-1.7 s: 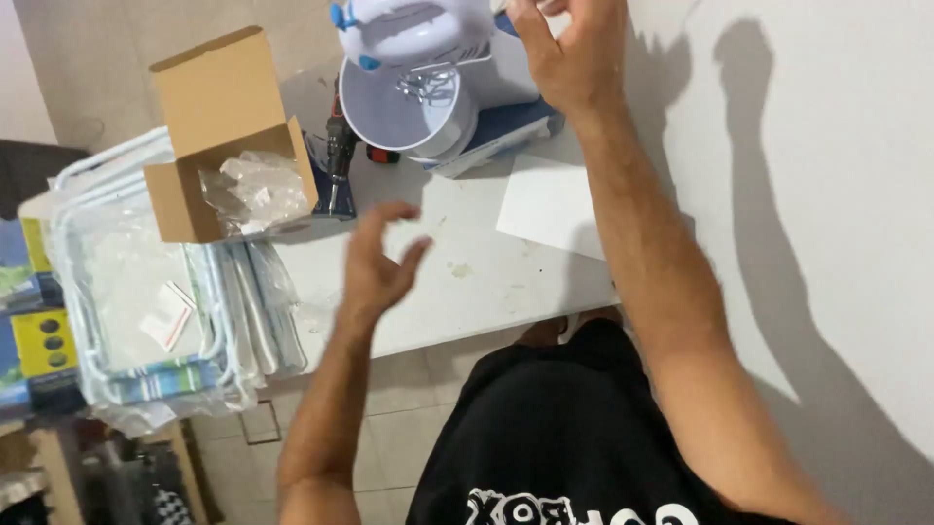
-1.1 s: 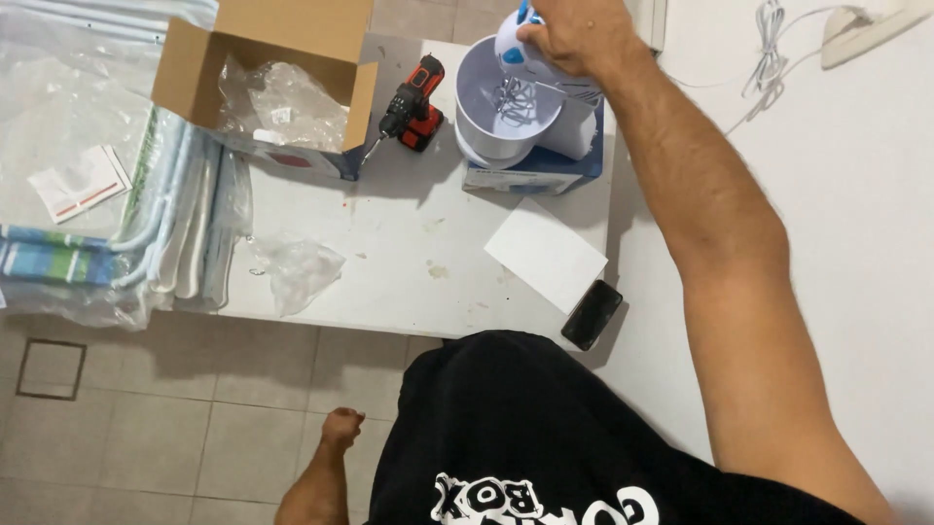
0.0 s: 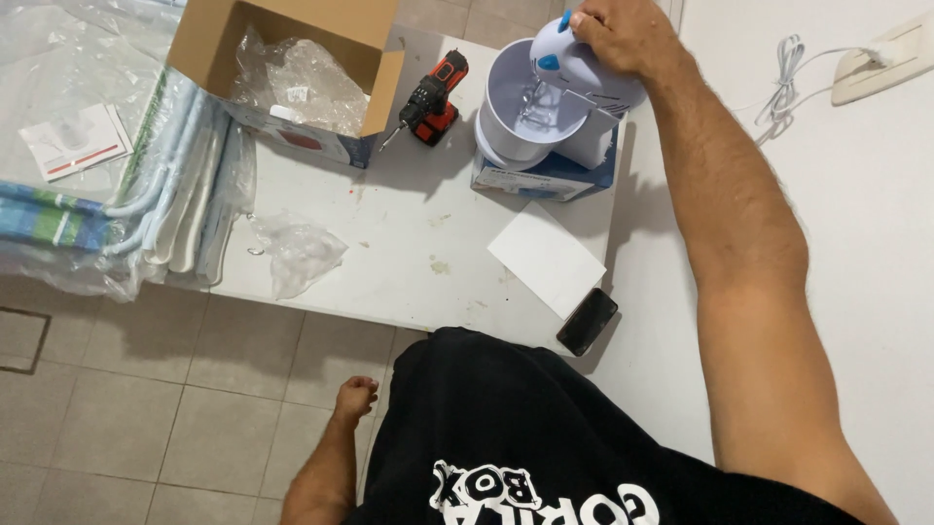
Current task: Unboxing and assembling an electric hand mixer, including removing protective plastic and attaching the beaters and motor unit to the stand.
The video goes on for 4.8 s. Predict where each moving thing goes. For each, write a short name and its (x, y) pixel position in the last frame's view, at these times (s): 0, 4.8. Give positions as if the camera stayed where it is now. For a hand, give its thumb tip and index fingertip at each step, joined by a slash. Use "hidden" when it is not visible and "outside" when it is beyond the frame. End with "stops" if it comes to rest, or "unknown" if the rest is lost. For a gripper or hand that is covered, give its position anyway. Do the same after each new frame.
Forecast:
left hand: (376, 382)/(374, 382) (373, 364)/(371, 361)

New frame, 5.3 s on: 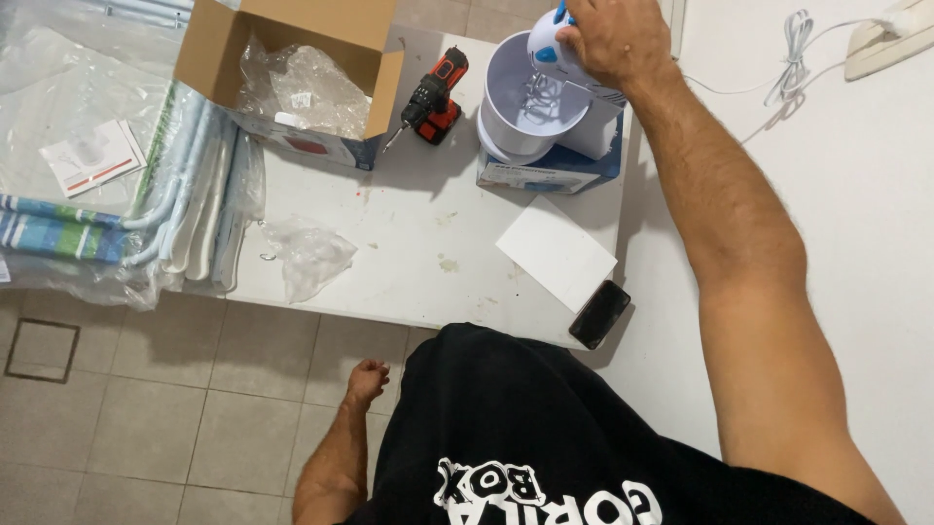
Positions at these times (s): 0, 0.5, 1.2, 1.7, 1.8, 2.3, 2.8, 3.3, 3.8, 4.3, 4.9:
white and blue hand mixer: (572, 51) (590, 55) (583, 51) (616, 46) (618, 46) (640, 47) (681, 69) (697, 72) (678, 69) (678, 63) (691, 70)
metal wire beater: (536, 106) (538, 108) (548, 106) (544, 80) (545, 79) (552, 63) (579, 48) (589, 52) (573, 63) (587, 57) (597, 54)
left hand: (387, 368)/(385, 364) (391, 366)/(386, 364) (388, 325)/(384, 324) (397, 350)/(392, 348) (382, 339)/(383, 340) (389, 358)/(389, 356) (391, 343)/(389, 341) (379, 357)/(384, 360) (457, 265)/(456, 255) (545, 143)/(546, 125) (531, 132)/(531, 141)
right hand: (557, 35)/(570, 0) (586, 27)/(602, 12) (603, 53)/(600, 36) (638, 56)/(646, 35) (643, 60)/(649, 38) (660, 60)/(677, 42) (699, 92)/(714, 80) (707, 96)/(726, 85) (721, 120)/(780, 82) (712, 82)/(717, 63) (725, 96)/(727, 75)

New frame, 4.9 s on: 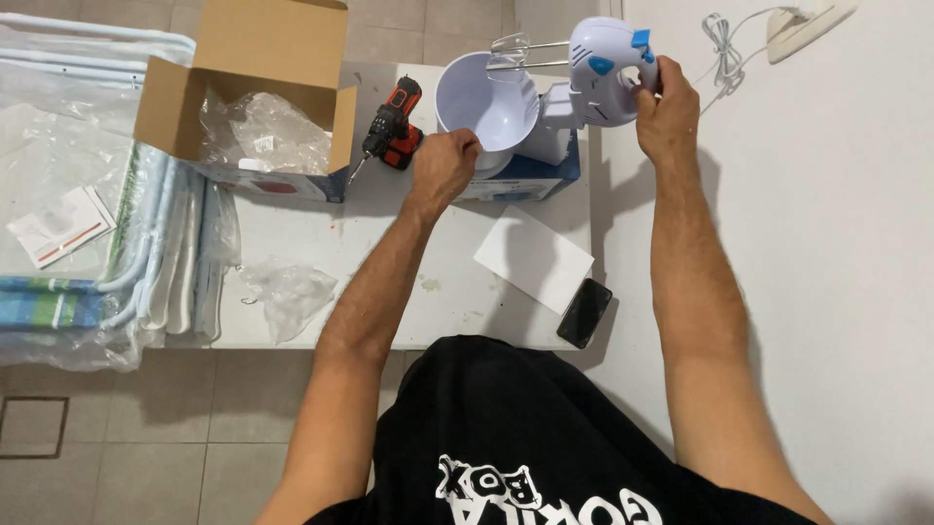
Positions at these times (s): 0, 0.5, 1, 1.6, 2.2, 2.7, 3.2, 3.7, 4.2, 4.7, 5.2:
white and blue hand mixer: (610, 70) (601, 69) (603, 71) (605, 74) (605, 74) (605, 74) (522, 66) (589, 66) (609, 73) (540, 62) (516, 67)
metal wire beater: (508, 67) (501, 71) (502, 76) (524, 68) (524, 68) (524, 68) (515, 111) (507, 65) (507, 66) (475, 102) (483, 127)
left hand: (472, 146)/(474, 154) (476, 148)/(473, 151) (483, 152)/(462, 159) (468, 159)/(457, 150) (468, 158)/(458, 144) (471, 161)/(449, 145) (472, 156)/(457, 115) (487, 162)/(489, 171) (497, 161)/(490, 172) (490, 161)/(491, 172) (501, 158)/(499, 163)
right hand: (646, 89)/(644, 70) (636, 95)/(653, 54) (629, 105)/(659, 57) (509, 158)/(509, 139) (509, 151)/(509, 144) (575, 74)/(610, 25) (569, 78)/(555, 35) (615, 73)/(623, 67) (626, 79)/(641, 78) (580, 62)/(578, 48) (514, 72)/(536, 45)

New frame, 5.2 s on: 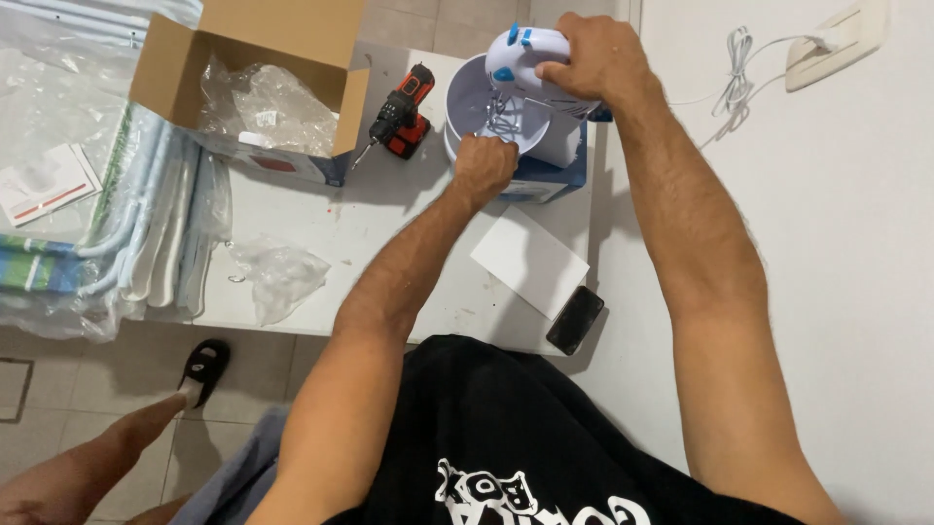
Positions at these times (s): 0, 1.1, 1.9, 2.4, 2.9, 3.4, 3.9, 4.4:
white and blue hand mixer: (537, 64) (570, 67) (564, 68) (571, 68) (567, 70) (566, 66) stops
white mixer stand: (560, 140) (560, 140) (560, 140) (560, 140) (560, 140) (560, 140) (560, 140) (565, 121)
left hand: (509, 156)/(506, 161) (581, 88)/(565, 50) (576, 77)/(565, 51) (585, 79)/(572, 53) (579, 78)/(560, 43) (584, 77)/(564, 39) (564, 75)/(558, 47) (572, 87)/(550, 54)
right hand: (535, 69)/(560, 44) (558, 109)/(580, 95) (572, 107)/(590, 93) (546, 111)/(592, 96) (541, 117)/(583, 96) (539, 120)/(584, 99) (547, 115)/(580, 102) (543, 115)/(578, 92)

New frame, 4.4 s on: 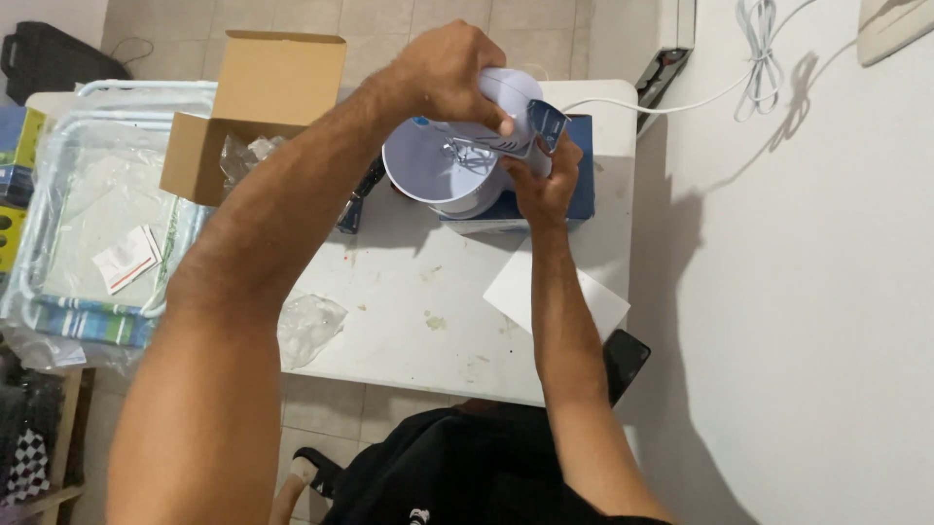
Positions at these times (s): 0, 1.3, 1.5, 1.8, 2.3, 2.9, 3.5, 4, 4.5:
white and blue hand mixer: (496, 105) (488, 108) (488, 103) (516, 114) (515, 110) (517, 126) (513, 125) (505, 116) (503, 175)
white mixer stand: (534, 160) (519, 165) (520, 166) (522, 174) (539, 177) (542, 193) (541, 194) (542, 198) (531, 187)
metal wire beater: (470, 157) (442, 142) (440, 141) (449, 142) (464, 144) hidden hidden hidden hidden
left hand: (510, 132)/(478, 97) (495, 132)/(468, 90) (496, 135)/(469, 93) (532, 151)/(508, 99) (521, 143)/(498, 103) (521, 157)/(499, 117) (509, 164)/(493, 114) (519, 119)/(474, 92) unknown
right hand: (503, 160)/(547, 124) (497, 163)/(538, 137) (497, 161)/(530, 138) (501, 167)/(546, 137) (551, 146)/(546, 128) (532, 166)/(533, 140) (527, 156)/(517, 148) (530, 168)/(519, 118) (580, 187)/(588, 164)

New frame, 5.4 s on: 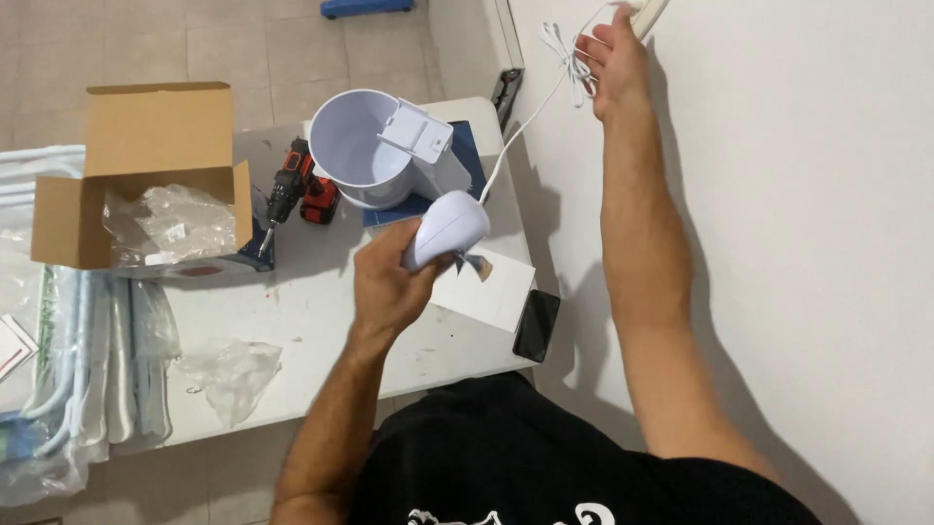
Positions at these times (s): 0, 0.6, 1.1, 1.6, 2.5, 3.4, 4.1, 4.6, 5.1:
white and blue hand mixer: (445, 230) (453, 239) (441, 273) (400, 343) (409, 321) (419, 315) (416, 311) (437, 310) (438, 304)
metal wire beater: hidden hidden hidden hidden hidden (358, 320) (344, 311) (301, 312) (317, 349)
white power plug with cord: (628, 9) outside (551, 3) (467, 269) hidden hidden hidden hidden hidden
left hand: (451, 256)/(433, 222) (459, 262)/(445, 233) (443, 296)/(429, 276) (400, 364)/(414, 336) (392, 356)/(373, 332) (371, 337)/(338, 287) (303, 287)/(310, 288) (280, 296)/(279, 293) (315, 301)/(331, 294)
right hand: (626, 9)/(595, 26) outside outside/(520, 14) (460, 282)/(469, 275) (419, 315)/(423, 291) (438, 293)/(450, 304) (434, 300)/(449, 308) (474, 276)/(458, 296) (471, 280)/(452, 284)

